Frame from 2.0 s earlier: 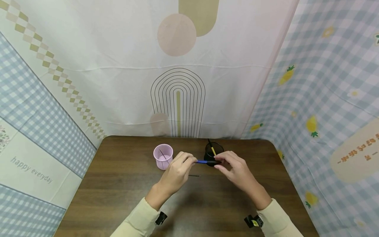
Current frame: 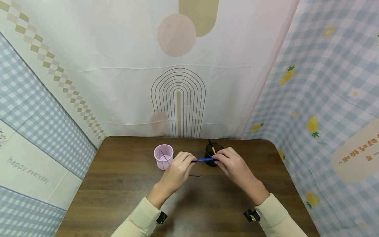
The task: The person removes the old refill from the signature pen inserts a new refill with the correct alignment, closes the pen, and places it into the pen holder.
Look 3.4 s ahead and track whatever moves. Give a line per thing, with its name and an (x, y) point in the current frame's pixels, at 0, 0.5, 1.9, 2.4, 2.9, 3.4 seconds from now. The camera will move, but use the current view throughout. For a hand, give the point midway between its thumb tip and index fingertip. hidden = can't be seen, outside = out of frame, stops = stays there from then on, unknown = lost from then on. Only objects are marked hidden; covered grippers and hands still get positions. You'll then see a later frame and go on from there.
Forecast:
blue pen with black grip: (205, 159) (206, 159) (224, 148) (222, 149) (219, 149) (216, 151)
left hand: (197, 161) (195, 162) (160, 166) stops
right hand: (215, 160) (217, 159) (232, 148) (229, 147) (224, 145) (220, 148)

